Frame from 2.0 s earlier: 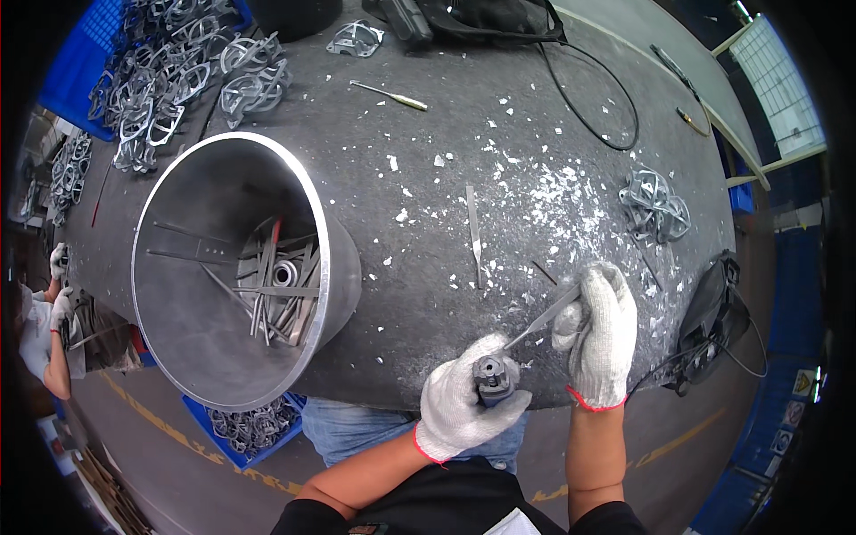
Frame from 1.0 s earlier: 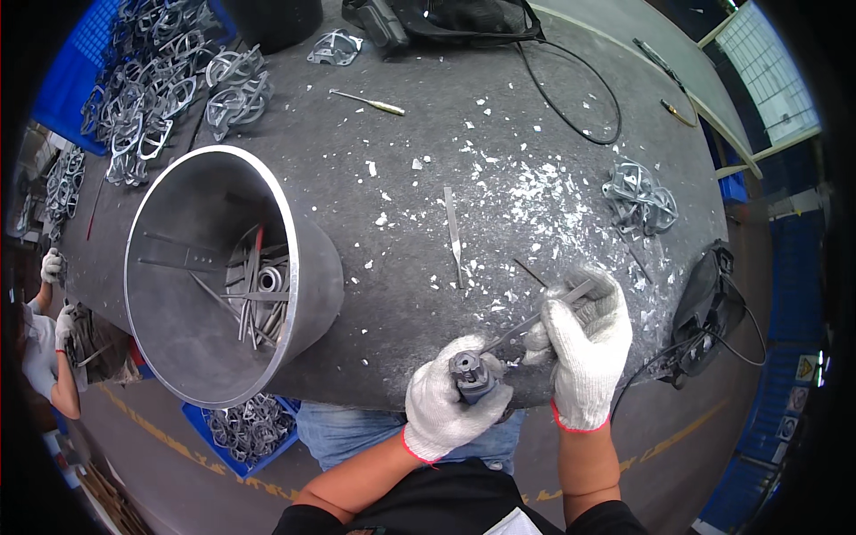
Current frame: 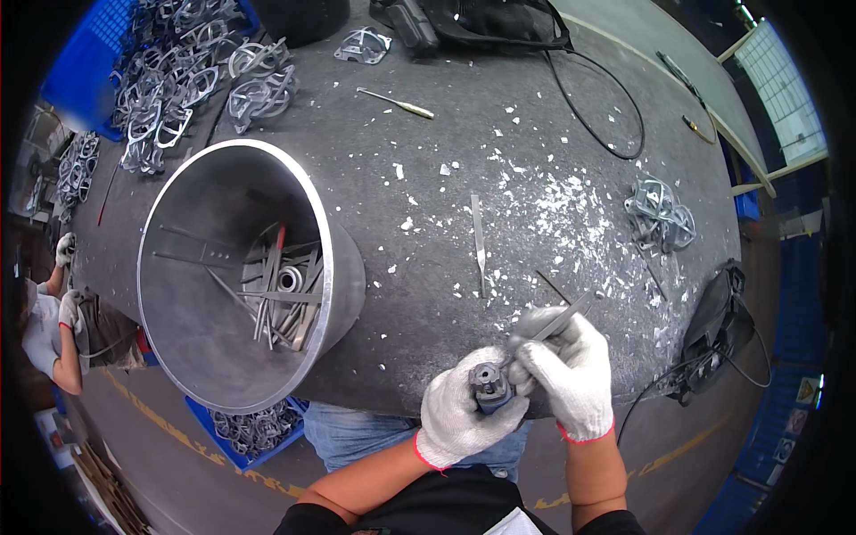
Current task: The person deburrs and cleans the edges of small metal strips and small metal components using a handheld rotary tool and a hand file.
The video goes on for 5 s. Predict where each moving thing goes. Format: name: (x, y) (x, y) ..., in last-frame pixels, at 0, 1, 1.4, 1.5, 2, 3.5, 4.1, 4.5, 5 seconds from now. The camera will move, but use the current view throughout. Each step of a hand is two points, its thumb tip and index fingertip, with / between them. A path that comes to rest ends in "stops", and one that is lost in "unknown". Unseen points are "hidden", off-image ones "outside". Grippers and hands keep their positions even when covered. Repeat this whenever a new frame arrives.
handheld pneumatic filing tool: (490, 387) (531, 375) (531, 380) (531, 379) (531, 383) (525, 378) (503, 378) stops
dark flat metal file: hidden hidden hidden hidden hidden (203, 268) (532, 315) (561, 308) (554, 320)
left hand: (520, 403)/(498, 353) (550, 393)/(525, 341) (552, 393)/(531, 342) (551, 392)/(529, 341) (552, 397)/(525, 341) (544, 391)/(521, 347) (528, 387)/(501, 340) (523, 388)/(499, 340) (523, 394)/(499, 342)
right hand: (529, 337)/(529, 315) (251, 282)/(241, 258) (310, 261)/(306, 247) (314, 263)/(309, 251) (282, 278)/(273, 263) (166, 184)/(205, 190) (575, 265)/(565, 269) (605, 270)/(595, 272) (597, 286)/(588, 286)

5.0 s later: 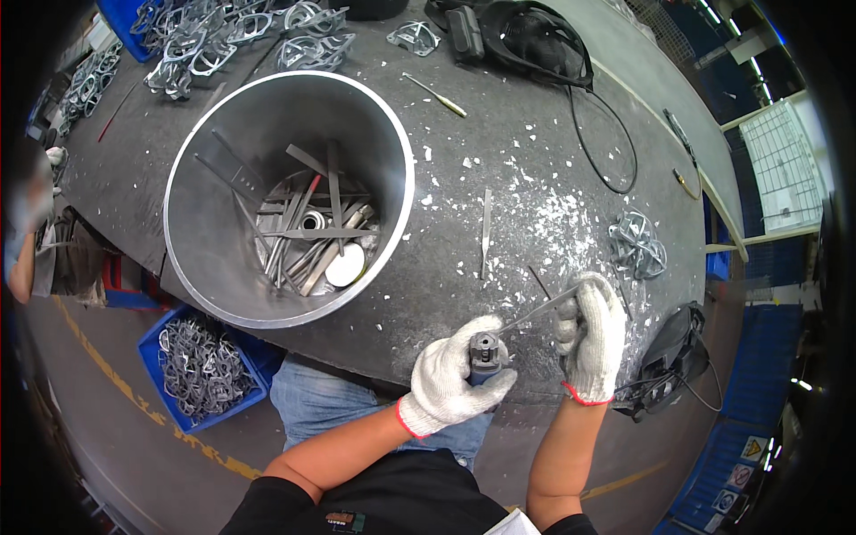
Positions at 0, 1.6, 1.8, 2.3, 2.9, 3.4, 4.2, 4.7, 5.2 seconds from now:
handheld pneumatic filing tool: (486, 357) (496, 372) (496, 372) (498, 370) (497, 363) (495, 359) (497, 373) stops
dark flat metal file: (542, 309) (542, 287) (535, 294) (513, 293) (507, 291) (498, 274) (527, 283) (535, 279) (524, 290)
left hand: (505, 374)/(494, 319) (516, 390)/(508, 332) (517, 389)/(508, 335) (521, 389)/(503, 336) (516, 384)/(499, 328) (522, 380)/(498, 332) (518, 393)/(503, 344) (520, 398)/(507, 350) (523, 394)/(512, 348)
right hand: (583, 285)/(574, 285) (520, 304)/(507, 290) (507, 313)/(506, 300) (479, 329)/(486, 309) (479, 318)/(491, 303) (476, 312)/(478, 299) (498, 309)/(499, 298) (522, 295)/(504, 287) (509, 309)/(496, 298)

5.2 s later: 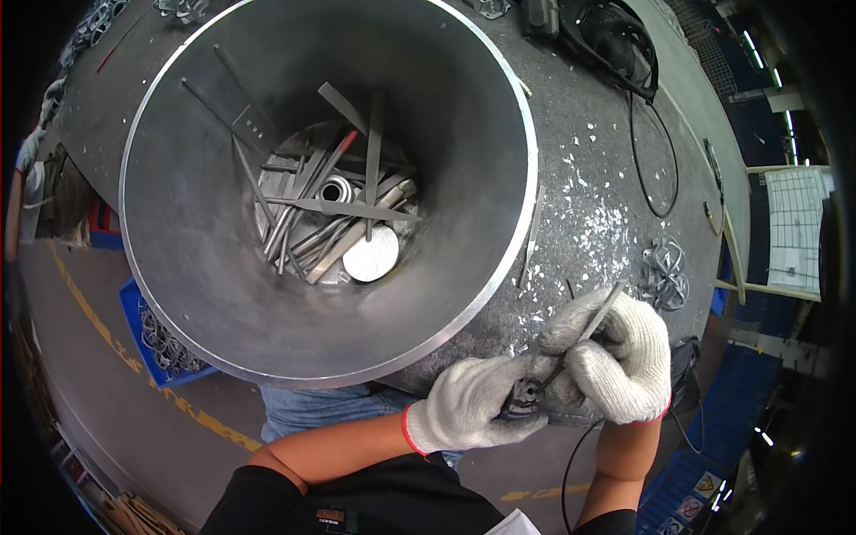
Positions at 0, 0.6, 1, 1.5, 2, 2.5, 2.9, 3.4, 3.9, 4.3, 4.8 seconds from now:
handheld pneumatic filing tool: (523, 400) (526, 396) (526, 394) (525, 396) (525, 385) (527, 381) (537, 381) (546, 392) (550, 400) (545, 397) (540, 387)
dark flat metal file: (590, 328) (585, 307) (587, 316) (585, 331) (586, 318) (632, 252) (392, 141) (320, 141) (275, 144) stops
tapered metal file: (341, 209) (341, 209) (341, 209) (341, 209) (341, 209) (341, 209) (341, 209) (341, 209) (341, 209) (343, 152) (351, 57)
left hand: (541, 419)/(541, 372) (541, 415)/(535, 377) (544, 413)/(532, 371) (542, 411)/(538, 372) (541, 408)/(539, 348) (543, 401)/(542, 345) (545, 406)/(547, 339) (520, 387)/(559, 382) (553, 410)/(565, 365) (539, 407)/(561, 373) (549, 407)/(559, 355)
right hand: (570, 347)/(551, 327) (556, 346)/(541, 318) (551, 364)/(544, 331) (551, 378)/(538, 357) (553, 348)/(557, 324) (652, 225)/(618, 210) (348, 182)/(332, 139) (310, 118)/(347, 101) (327, 146)/(350, 130) (371, 235)/(378, 211) (301, 103)/(332, 112)

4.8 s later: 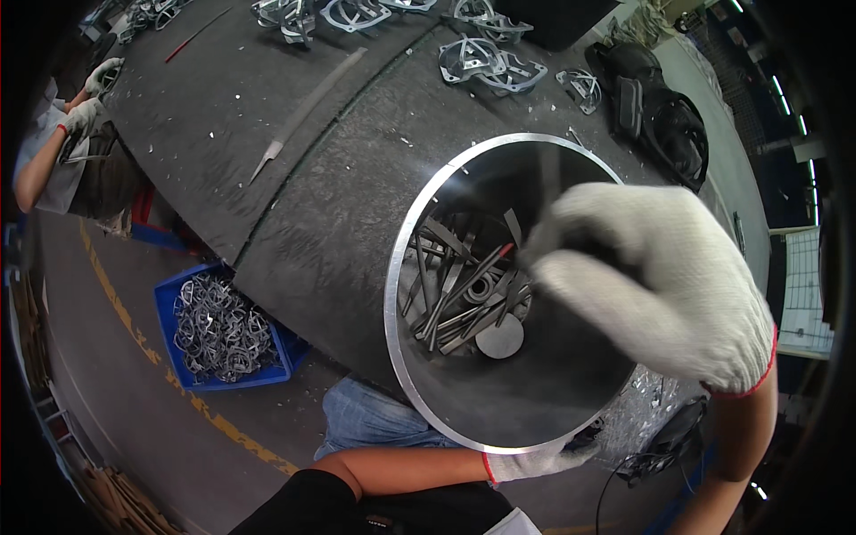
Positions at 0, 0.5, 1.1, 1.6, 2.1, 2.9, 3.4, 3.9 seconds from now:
tapered metal file: (548, 201) (647, 310) (653, 298) (524, 298) stops
left hand: (588, 452)/(604, 412) (589, 445)/(595, 403) (589, 440)/(594, 398) (596, 440)/(604, 404) (592, 445)/(601, 387) (590, 443)/(600, 401) (590, 449)/(597, 404) (592, 446)/(603, 408)
right hand: (554, 271)/(550, 263) (660, 306)/(643, 306) (670, 303)/(634, 308) (535, 231)/(534, 211) (511, 336)/(522, 324) (492, 321)/(495, 313) (506, 317)/(513, 307) (681, 411)/(679, 405)

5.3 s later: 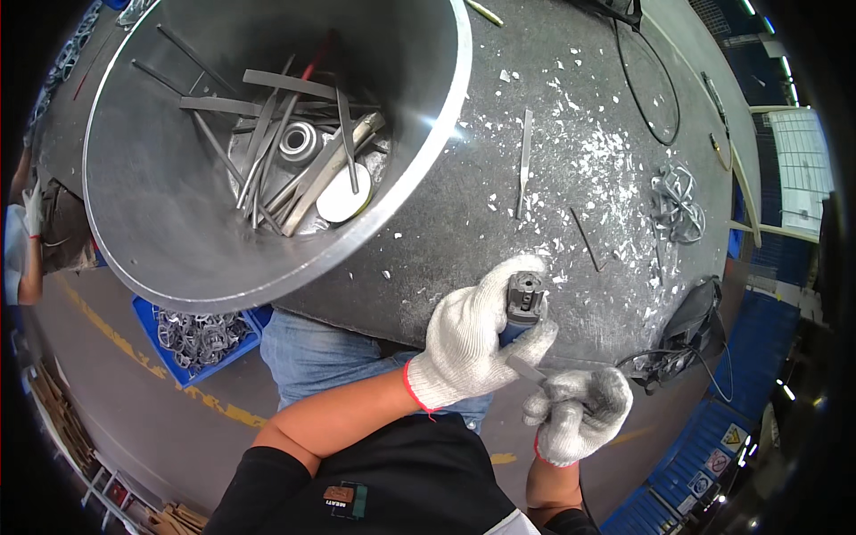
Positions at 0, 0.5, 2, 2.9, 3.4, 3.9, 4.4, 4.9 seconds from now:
short flat file bit: (530, 373) (528, 365) (532, 366) (598, 201) (566, 211) (576, 219) (562, 209) (562, 225)
left hand: (541, 321)/(534, 262) (540, 314)/(534, 261) (533, 316)/(525, 257) (535, 332)/(530, 269) (547, 341)/(537, 272) (550, 343)/(536, 268) (556, 338)/(540, 266) (557, 336)/(535, 264)
right hand: (559, 399)/(577, 374) (544, 392)/(589, 360) (540, 384)/(514, 372) (588, 223)/(572, 197) (560, 215)/(538, 199) (564, 228)/(553, 224) (555, 230)/(554, 228) (547, 258)/(567, 251)

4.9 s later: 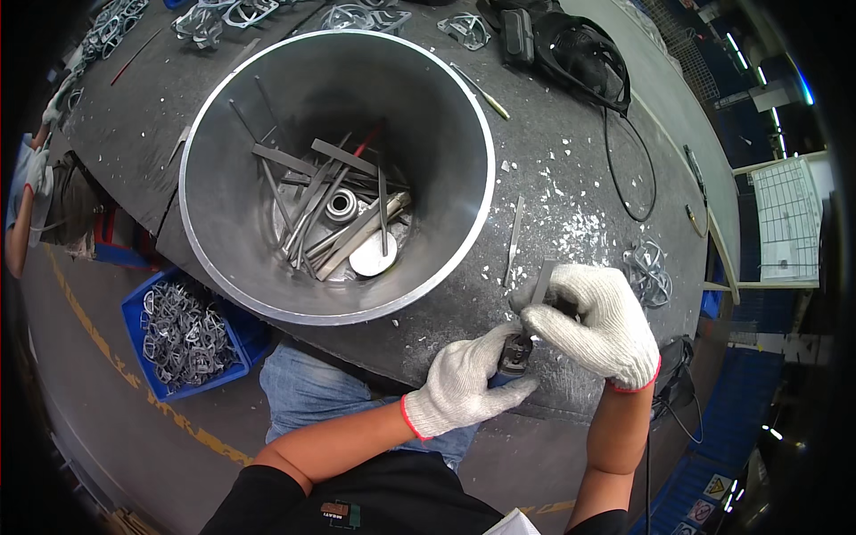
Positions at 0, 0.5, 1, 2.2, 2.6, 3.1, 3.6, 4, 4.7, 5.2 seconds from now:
handheld pneumatic filing tool: (512, 360) (509, 356) (503, 358) (509, 354) (511, 354) (510, 352) (509, 353) (508, 350) (505, 349) (502, 340)
short flat file bit: (539, 292) (529, 302) (514, 298) (525, 281) (528, 282) (525, 282) (527, 282) (525, 281) (513, 275) (512, 275)
long silver flat file: (514, 239) (514, 239) (515, 226) (534, 311) (538, 315) (535, 318) (538, 318) (572, 264) hidden hidden
left hand: (532, 382)/(516, 323) (527, 376)/(515, 318) (524, 377)/(508, 319) (525, 372)/(498, 287) (527, 373)/(502, 287) (523, 370)/(499, 285) (523, 371)/(499, 286) (528, 367)/(504, 283) (529, 362)/(500, 278) (531, 358)/(499, 291)
right hand: (526, 316)/(542, 311) (560, 270)/(543, 270) (515, 244)/(531, 248) (537, 333)/(540, 330) (543, 338)/(546, 334) (543, 345)/(537, 338) (551, 346)/(540, 320) (595, 304)/(601, 255) (585, 304)/(597, 280) (576, 310)/(579, 282)

